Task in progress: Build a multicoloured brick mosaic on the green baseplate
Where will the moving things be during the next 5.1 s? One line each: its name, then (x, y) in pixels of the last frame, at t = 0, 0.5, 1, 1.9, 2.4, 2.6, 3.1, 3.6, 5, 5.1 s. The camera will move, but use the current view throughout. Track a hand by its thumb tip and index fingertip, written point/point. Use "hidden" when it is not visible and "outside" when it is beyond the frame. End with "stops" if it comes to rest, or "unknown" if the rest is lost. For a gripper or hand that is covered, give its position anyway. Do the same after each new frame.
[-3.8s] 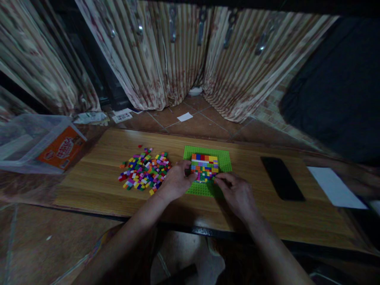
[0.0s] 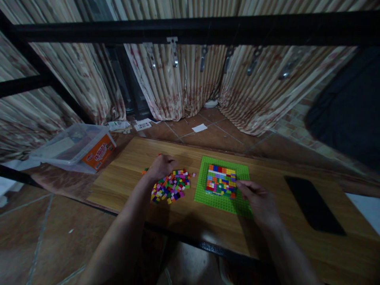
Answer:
small yellow brick: hidden hidden (187, 166) (230, 182) (223, 177) hidden hidden hidden (229, 188) (229, 189)
handful of coloured bricks: hidden hidden hidden (218, 184) (212, 178) (203, 174) (202, 176) (203, 177) (214, 186) (214, 186)
left hand: (175, 163)/(175, 170) (177, 172)/(180, 173) (186, 169)/(184, 169) (233, 186)/(228, 188) (226, 179)/(222, 183) (216, 175)/(213, 177) (216, 175)/(212, 178) (216, 178)/(215, 182) (229, 192)/(226, 193) (230, 192)/(226, 194)
right hand: (237, 183)/(235, 184) (236, 184)/(234, 185) (236, 182)/(236, 182) (235, 186)/(231, 186) (239, 185)/(237, 185) (237, 190)/(234, 188) (227, 193)/(227, 191) (226, 191)/(226, 192) (230, 189)/(227, 191) (230, 189)/(227, 192)

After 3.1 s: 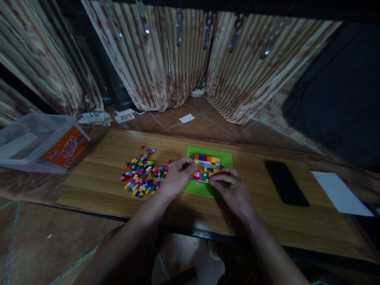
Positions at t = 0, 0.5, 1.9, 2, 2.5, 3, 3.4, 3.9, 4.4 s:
handful of coloured bricks: (185, 166) (186, 168) (198, 175) (198, 176) (188, 168) stops
left hand: (199, 165)/(196, 168) (200, 167)/(198, 171) (212, 180)/(209, 181) (213, 180)/(210, 182) (204, 170)/(201, 172) (203, 170)/(199, 172) (201, 169)/(199, 172) stops

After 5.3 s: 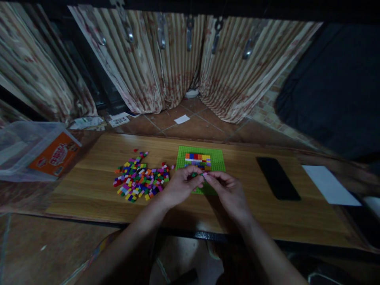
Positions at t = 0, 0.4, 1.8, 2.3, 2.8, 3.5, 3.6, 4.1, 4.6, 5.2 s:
handful of coloured bricks: (194, 175) (194, 175) (186, 169) (182, 169) (182, 169) (187, 173) (187, 173) (193, 175) (194, 176) (184, 169)
left hand: (206, 177)/(204, 179) (208, 179)/(205, 180) (199, 171)/(197, 172) (196, 171)/(194, 172) (194, 170)/(193, 172) (198, 175)/(197, 175) (199, 176)/(197, 175) (205, 179)/(204, 180) (205, 180)/(204, 180) (195, 170)/(194, 171)
right hand: (206, 177)/(204, 177) (206, 177)/(205, 178) (214, 177)/(212, 176) (206, 181)/(206, 180) (206, 179)/(207, 182) (207, 181)/(205, 183) (210, 179)/(208, 179) (205, 176)/(204, 177) (210, 175)/(208, 177) (209, 177)/(207, 179)

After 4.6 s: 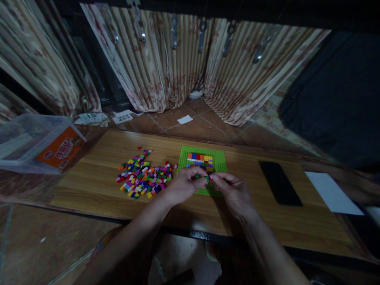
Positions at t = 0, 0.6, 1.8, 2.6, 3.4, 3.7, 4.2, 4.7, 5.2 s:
small green brick: hidden hidden hidden (202, 176) (209, 178) (221, 174) (215, 184) (212, 182) hidden
handful of coloured bricks: (198, 177) (187, 168) (187, 169) (193, 173) (193, 174) (189, 172) stops
left hand: (209, 181)/(208, 180) (199, 171)/(197, 171) (198, 172)/(197, 171) (203, 178)/(204, 175) (211, 179)/(207, 179) (206, 174)/(202, 173) (205, 174)/(200, 173) (202, 175)/(200, 174) (202, 175)/(200, 174)
right hand: (213, 177)/(211, 178) (212, 178)/(210, 180) (209, 176)/(211, 175) (214, 172)/(212, 173) (211, 178)/(209, 181) (222, 175)/(222, 176) (215, 179)/(213, 181) (214, 180)/(213, 177) (214, 176)/(215, 177)

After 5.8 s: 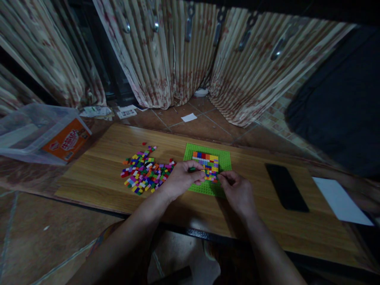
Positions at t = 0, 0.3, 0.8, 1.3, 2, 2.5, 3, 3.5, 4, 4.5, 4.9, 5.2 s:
handful of coloured bricks: (192, 169) (193, 170) (192, 169) (190, 168) (189, 168) (190, 168) (192, 171) (194, 172) (207, 168) (204, 170) (208, 172) (212, 175)
left hand: (208, 175)/(205, 173) (207, 174)/(205, 173) (207, 174)/(205, 172) (204, 172)/(203, 171) (203, 172)/(202, 170) (204, 172)/(202, 171) (203, 176)/(204, 174) (208, 177)/(207, 175) (209, 171)/(210, 165) (199, 157)/(211, 160) (202, 159)/(215, 161) (205, 161)/(217, 164)
right hand: (220, 175)/(218, 177) (219, 174)/(218, 175) (218, 176)/(217, 176) (222, 180)/(221, 178) (214, 181)/(213, 178) (217, 177)/(219, 177) (213, 176)/(216, 178) (226, 171)/(226, 177) (218, 181)/(214, 179) (208, 179)/(208, 173) (208, 177)/(207, 168) (209, 178)/(207, 173)

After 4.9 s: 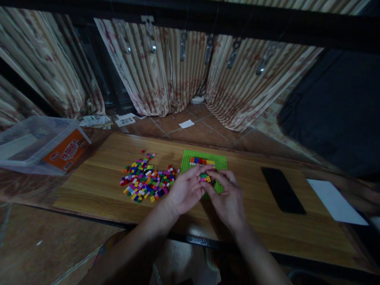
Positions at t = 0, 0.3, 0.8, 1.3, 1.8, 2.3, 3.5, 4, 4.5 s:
left hand: (199, 165)/(212, 167) (202, 167)/(214, 170) (206, 173)/(213, 175) (217, 186)/(215, 189) (216, 183)/(214, 192) (217, 185)/(215, 189) (197, 172)/(197, 176) (195, 172)/(195, 175) (194, 171)/(194, 175)
right hand: (206, 182)/(205, 173) (207, 183)/(205, 178) (210, 183)/(206, 180) (217, 186)/(209, 180) (215, 189)/(209, 182) (218, 184)/(215, 183) (215, 185)/(213, 184) (216, 185)/(217, 184) (213, 180)/(215, 183)

